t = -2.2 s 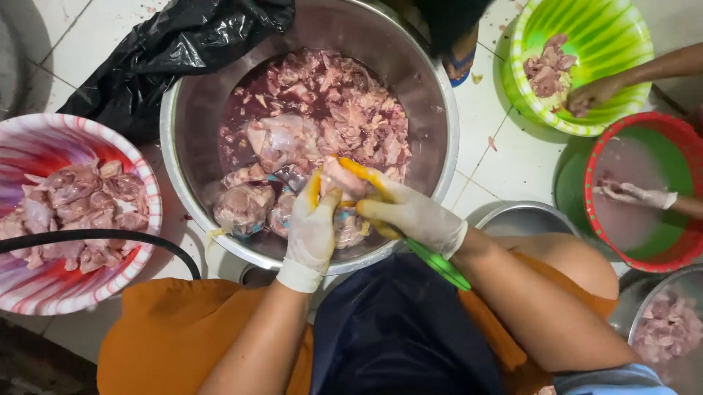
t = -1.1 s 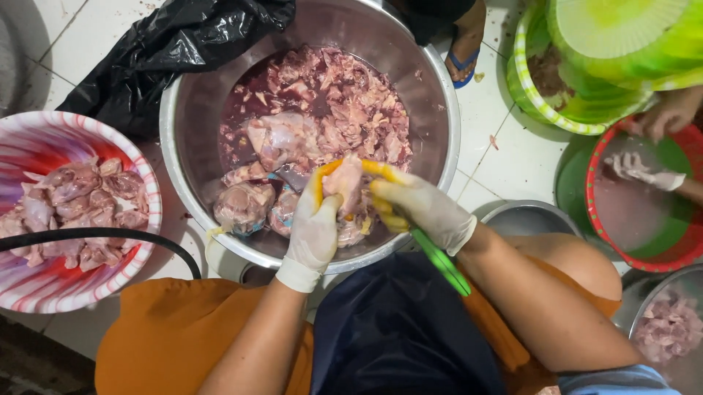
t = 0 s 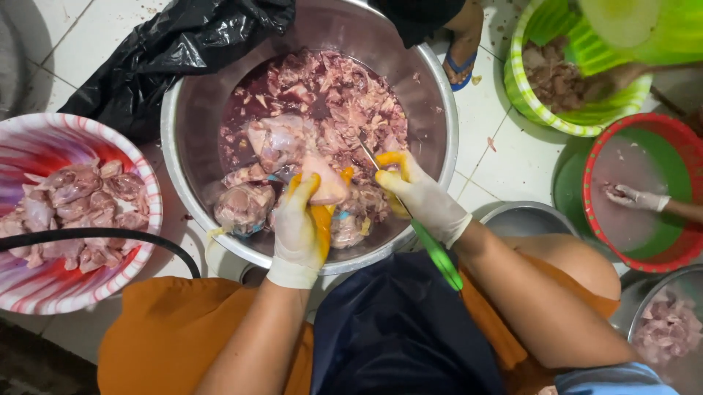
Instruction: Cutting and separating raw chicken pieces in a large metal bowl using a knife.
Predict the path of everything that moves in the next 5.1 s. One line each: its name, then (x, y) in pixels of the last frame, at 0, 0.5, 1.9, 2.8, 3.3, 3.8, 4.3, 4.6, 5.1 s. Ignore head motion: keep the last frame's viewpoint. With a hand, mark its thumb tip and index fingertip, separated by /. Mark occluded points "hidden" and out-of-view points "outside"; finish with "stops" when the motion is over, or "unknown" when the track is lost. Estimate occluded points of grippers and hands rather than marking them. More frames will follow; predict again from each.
green-handled knife: (417, 225) (398, 253) (385, 253) (392, 245) (393, 238) (394, 249) (404, 241) (399, 249) (408, 231)
left hand: (316, 172)/(311, 162) (319, 178)/(304, 157) (299, 177)/(295, 165) (304, 169)/(299, 163) (302, 172)/(295, 158) (322, 175)/(295, 160) (309, 168)/(295, 153) (323, 167)/(306, 153) (334, 165)/(327, 153)
right hand: (380, 175)/(378, 163) (350, 206)/(338, 167) (341, 203)/(332, 171) (351, 191)/(336, 168) (362, 175)/(347, 155) (344, 207)/(337, 160) (367, 183)/(351, 157) (355, 206)/(344, 156) (372, 180)/(357, 157)

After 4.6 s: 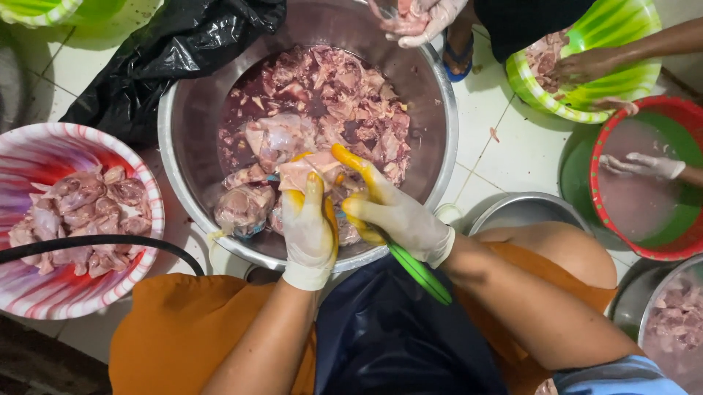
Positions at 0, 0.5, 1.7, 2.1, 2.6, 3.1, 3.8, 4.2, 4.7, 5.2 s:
green-handled knife: (393, 248) (402, 229) (402, 249) (401, 245) (410, 220) (417, 222) (407, 243) (419, 215) (408, 230) (419, 241)
pale skin-on chicken piece: (311, 172) (316, 173) (312, 174) (312, 180) (316, 180) (304, 181) (328, 185) stops
left hand: (314, 168)/(297, 154) (325, 165)/(317, 153) (323, 174)/(303, 163) (331, 176)/(310, 161) (325, 179)/(302, 159) (311, 176)/(295, 181) (337, 186)/(313, 159) (332, 194)/(313, 162) (316, 191)/(300, 172) (315, 185)/(311, 167)
right hand: (346, 206)/(334, 156) (364, 179)/(349, 156) (350, 215)/(341, 151) (351, 207)/(335, 164) (377, 171)/(364, 143) (382, 182)/(387, 186) (364, 199)/(346, 177) (393, 158)/(379, 139) (373, 183)/(361, 162) (374, 193)/(361, 157)

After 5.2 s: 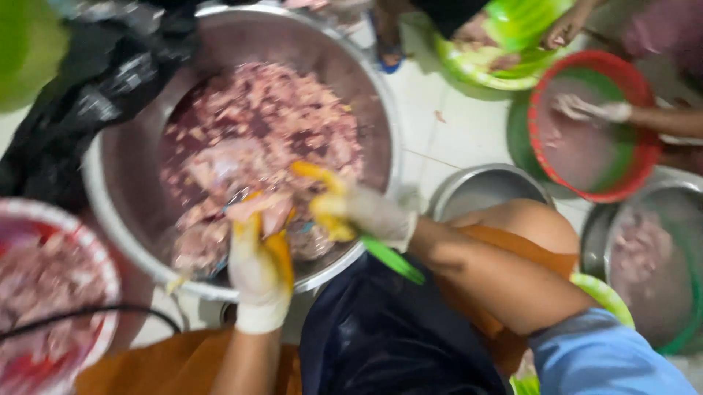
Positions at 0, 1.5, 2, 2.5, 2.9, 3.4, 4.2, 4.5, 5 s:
green-handled knife: (371, 244) (401, 190) (391, 187) (386, 186) (394, 177) (400, 189) (290, 253) stops
clear plastic chicken bag with blue print: (308, 236) (308, 236) (306, 228) (311, 221) (297, 222) (286, 232) (269, 244) stops
left hand: (255, 211)/(247, 194) (259, 186)/(259, 178) (324, 228)/(316, 225) (333, 234)/(331, 228) (293, 214)/(288, 204) (276, 226)/(264, 219) (262, 238)/(255, 231) (264, 244)/(251, 230) (244, 242)/(243, 242)
right hand: (315, 207)/(296, 173) (393, 198)/(381, 181) (384, 195)/(384, 182) (378, 198)/(378, 180) (387, 188)/(384, 173) (395, 194)/(392, 187) (284, 250)/(268, 226) (278, 255)/(268, 232) (278, 252)/(274, 237)

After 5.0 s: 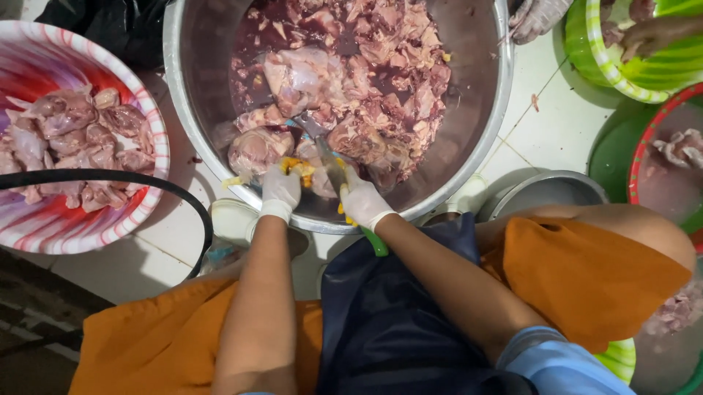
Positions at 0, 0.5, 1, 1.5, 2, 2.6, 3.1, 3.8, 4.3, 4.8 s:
green-handled knife: (347, 192) (353, 195) (367, 185) (391, 179) (393, 178) (412, 164) (403, 168) (420, 161) (390, 170) (392, 160)
clear plastic chicken bag with blue print: (320, 176) (325, 175) (331, 172) (331, 172) (340, 169) (333, 141) (338, 164) (349, 176) (340, 176) (367, 182)
left hand: (298, 166)/(296, 165) (311, 162)/(310, 161) (302, 148)/(298, 146) (338, 234)/(337, 234) (338, 160)/(337, 157) (347, 170)/(347, 169) (330, 115)/(304, 104) (345, 145)/(340, 143) (373, 186)/(377, 179) (373, 158)/(367, 154)
right hand: (340, 189)/(338, 172) (345, 190)/(343, 176) (358, 181)/(356, 169) (386, 168)/(384, 171) (381, 172)/(381, 170) (405, 151)/(403, 151) (396, 157)/(396, 152) (416, 147)/(418, 140) (382, 176)/(385, 159) (370, 173)/(375, 175)

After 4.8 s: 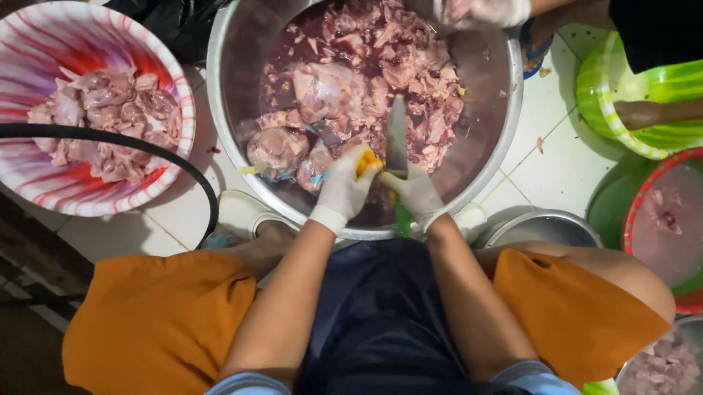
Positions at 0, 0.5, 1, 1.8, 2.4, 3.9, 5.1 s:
green-handled knife: (398, 170) (395, 173) (534, 135) (566, 174) (554, 197) (437, 194) (391, 189)
clear plastic chicken bag with blue print: (371, 189) (353, 152) (460, 138) (509, 178) (494, 181) stops
left hand: (381, 165)/(375, 161) (377, 161)/(370, 144) (382, 156)/(385, 146) (328, 159)/(329, 158) (349, 170)/(343, 160) (343, 184)/(334, 179) (364, 167)/(371, 162)
right hand: (376, 179)/(380, 182) (380, 179)/(396, 150) (523, 162)/(524, 123) (571, 195)/(558, 171) (545, 214)/(537, 197) (440, 204)/(439, 193) (384, 202)/(394, 131)

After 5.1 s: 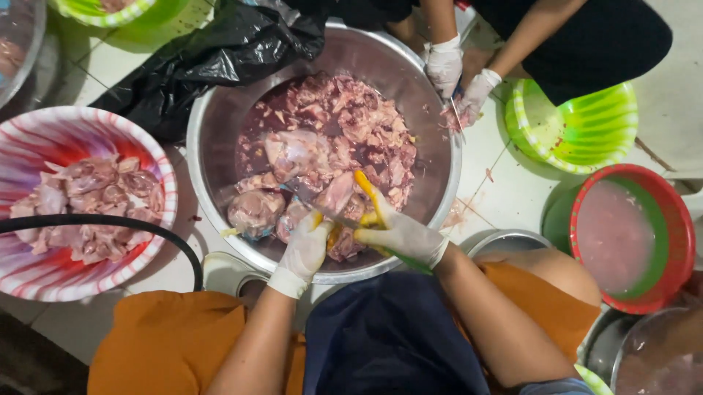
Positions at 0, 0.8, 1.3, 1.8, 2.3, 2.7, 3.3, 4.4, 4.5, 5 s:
green-handled knife: (360, 227) (392, 218) (387, 245) (418, 196) (392, 214) (397, 215) (392, 218) (399, 237) (398, 237) (399, 220)
raw chicken drumstick: (336, 195) (356, 204) (352, 195) (343, 189) (356, 192) (351, 194) (364, 198) (337, 191) (336, 192) (287, 210)
left hand: (336, 213)/(342, 207) (355, 226)/(352, 195) (343, 216)/(345, 200) (332, 206)/(339, 196) (344, 209)/(343, 198) (330, 202)/(336, 201) (354, 214)/(352, 190) (338, 202)/(336, 190) (335, 201)/(339, 191) (291, 201)/(278, 190)
right hand: (356, 240)/(355, 179) (390, 207)/(378, 190) (369, 226)/(366, 178) (415, 159)/(393, 179) (388, 197)/(376, 188) (394, 206)/(372, 176) (383, 202)/(371, 192) (376, 223)/(358, 185) (379, 219)/(359, 184) (390, 196)/(378, 190)

